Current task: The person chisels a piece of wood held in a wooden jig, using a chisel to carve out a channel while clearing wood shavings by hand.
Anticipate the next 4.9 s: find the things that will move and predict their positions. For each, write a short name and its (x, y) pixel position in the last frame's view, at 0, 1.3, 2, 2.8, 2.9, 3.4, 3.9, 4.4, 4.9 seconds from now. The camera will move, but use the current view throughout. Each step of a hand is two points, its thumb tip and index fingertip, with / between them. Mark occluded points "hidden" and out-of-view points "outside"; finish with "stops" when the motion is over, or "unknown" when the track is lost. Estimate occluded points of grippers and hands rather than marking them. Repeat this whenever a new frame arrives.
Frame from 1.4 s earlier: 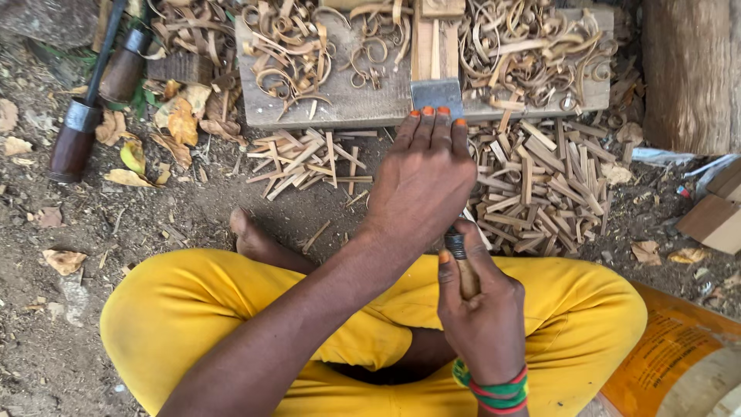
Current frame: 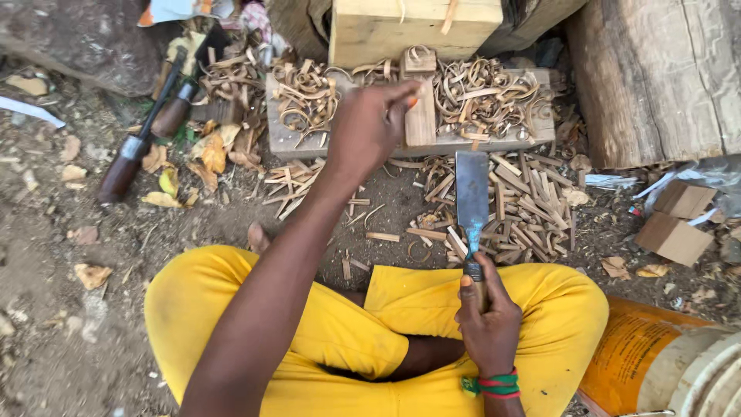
wide flat chisel with wooden handle: (472, 222) (447, 246) (588, 260) (585, 251) (583, 251) (578, 242) (571, 236) stops
small thin wood strip: hidden hidden hidden hidden (490, 219) (439, 193) (417, 162) (411, 155) (402, 149)
left hand: (398, 112)/(413, 95) (295, 179)/(312, 161) (394, 238)/(407, 233) (467, 221)/(484, 215) (476, 225)/(494, 212) (434, 190)/(446, 155) (413, 158)/(409, 128) (404, 147)/(400, 121) (416, 153)/(413, 137)
right hand: (460, 286)/(473, 260) (448, 302)/(459, 274) (556, 309)/(583, 281) (554, 306)/(578, 277) (553, 306)/(577, 278) (552, 295)/(573, 269) (551, 290)/(571, 265) stops

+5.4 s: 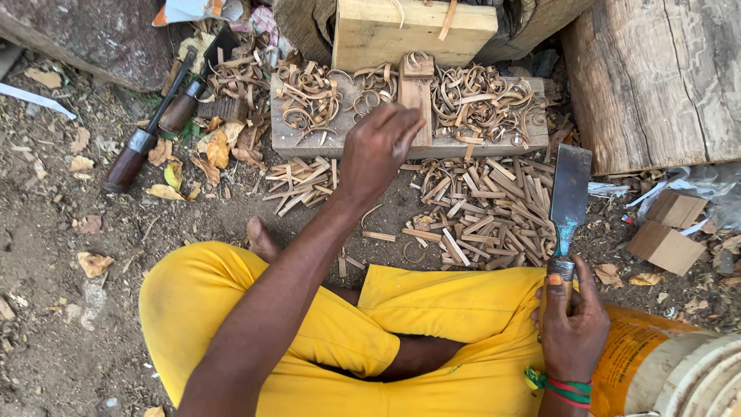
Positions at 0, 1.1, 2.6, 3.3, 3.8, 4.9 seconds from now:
wide flat chisel with wooden handle: (566, 225) (433, 202) (425, 202) (422, 203) (422, 203) (420, 209)
left hand: (422, 127)/(417, 118) (389, 137)/(414, 113) (386, 139)/(415, 113) (393, 140)/(416, 112) (397, 145)/(416, 111) (419, 185)/(425, 158)
right hand: (552, 277)/(571, 257) (423, 265)/(443, 232) (419, 260)/(434, 231) (416, 260)/(432, 233) (417, 261)/(433, 232) (416, 268)/(430, 233)

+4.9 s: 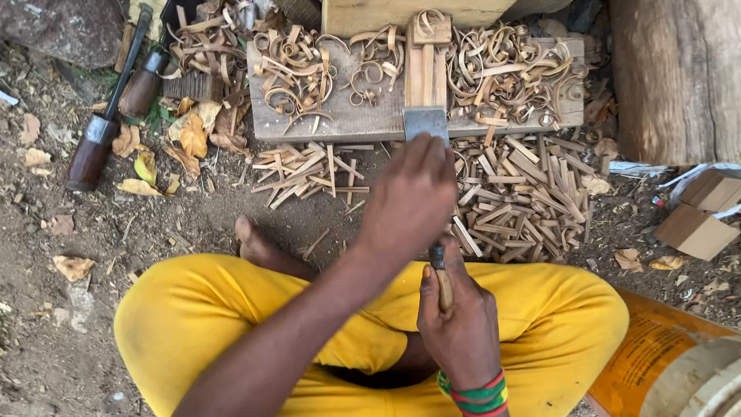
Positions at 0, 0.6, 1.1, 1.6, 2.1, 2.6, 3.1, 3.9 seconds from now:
wide flat chisel with wooden handle: (433, 208) (432, 150) (486, 186) (441, 193) (440, 162) (473, 161) (486, 205) (453, 204)
left hand: (433, 180)/(440, 147) (434, 119)/(437, 113) (376, 117)/(404, 79) (422, 150)/(435, 135) (424, 137)/(429, 106) (399, 111)/(419, 81) (414, 124)/(441, 91) (394, 113)/(439, 48)
right hand: (428, 274)/(444, 234) (421, 205)/(441, 162) (462, 247)/(481, 211) (431, 259)/(447, 220) (423, 223)/(435, 183) (449, 222)/(465, 188) (467, 268)/(486, 238) (442, 266)/(462, 232)

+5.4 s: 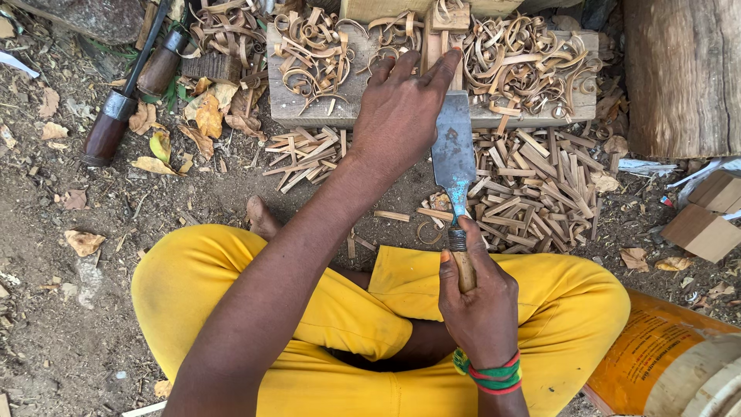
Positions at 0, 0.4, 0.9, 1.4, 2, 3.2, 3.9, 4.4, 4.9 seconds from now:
wide flat chisel with wooden handle: (456, 189) (454, 185) (442, 134) (503, 172) (455, 189) (445, 129) (459, 187) stops
left hand: (416, 108)/(448, 45) (413, 105)/(456, 47) (440, 118)/(454, 61) (405, 96)/(434, 53) (406, 131)/(424, 101) (414, 104)/(421, 96) (427, 98)/(436, 76) (404, 102)/(441, 77) (429, 98)/(433, 77)
right hand: (444, 252)/(464, 217) (443, 255)/(460, 214) (428, 201)/(451, 161) (472, 234)/(496, 199) (442, 253)/(463, 220) (429, 192)/(443, 151) (444, 245)/(465, 217) stops

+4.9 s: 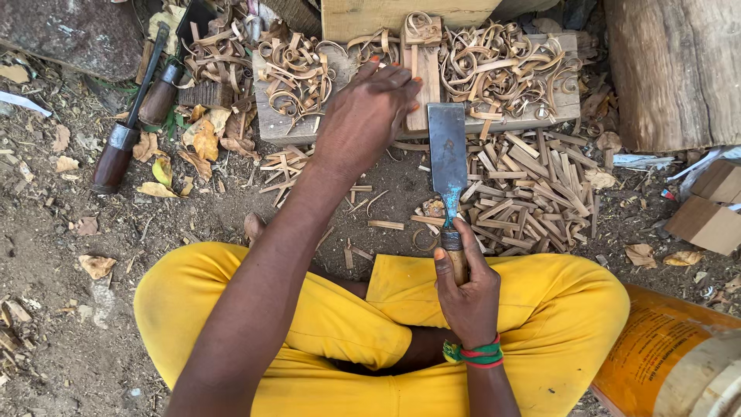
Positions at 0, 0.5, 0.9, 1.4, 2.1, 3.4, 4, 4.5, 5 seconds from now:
wide flat chisel with wooden handle: (449, 192) (453, 195) (442, 197) (439, 195) (437, 194) (424, 141) (477, 197) (443, 198) (434, 151)
left hand: (413, 108)/(417, 88) (413, 104)/(425, 83) (408, 118)/(423, 82) (393, 113)/(425, 81) (395, 115)/(423, 83) (426, 113)/(431, 73) (387, 102)/(408, 76) (398, 126)/(417, 115) (413, 134)/(418, 117)
right hand: (436, 251)/(454, 220) (438, 253)/(459, 218) (434, 259)/(453, 225) (430, 260)/(449, 224) (430, 259)/(449, 225) (412, 201)/(432, 157) (460, 257)/(479, 222) (435, 259)/(451, 224) (417, 206)/(430, 164)

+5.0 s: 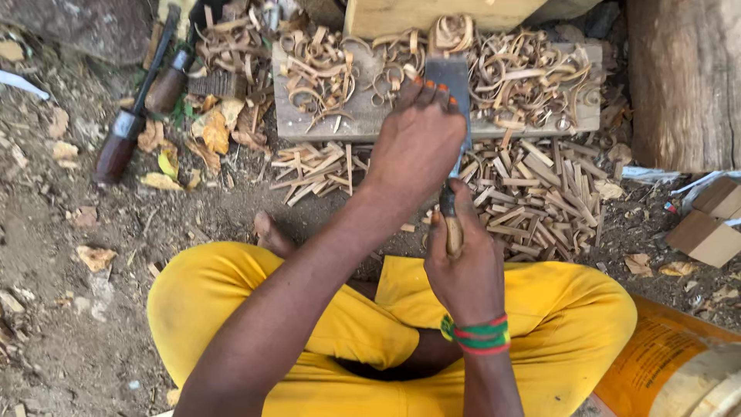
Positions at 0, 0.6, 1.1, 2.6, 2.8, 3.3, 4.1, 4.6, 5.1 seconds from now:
wide flat chisel with wooden handle: (454, 156) (511, 173) (494, 182) (470, 202) (465, 206) (458, 202) stops
left hand: (431, 137)/(437, 119) (415, 96)/(445, 69) (417, 117)/(455, 87) (424, 104)/(444, 94) (412, 106)/(446, 92) (413, 116)/(446, 88) (427, 130)/(449, 86) (430, 132)/(448, 88) (431, 137)/(447, 90)
right hand: (437, 213)/(452, 171) (486, 223)/(503, 188) (474, 248)/(496, 213) (454, 262)/(475, 229) (452, 269)/(472, 234) (445, 267)/(463, 228) stops

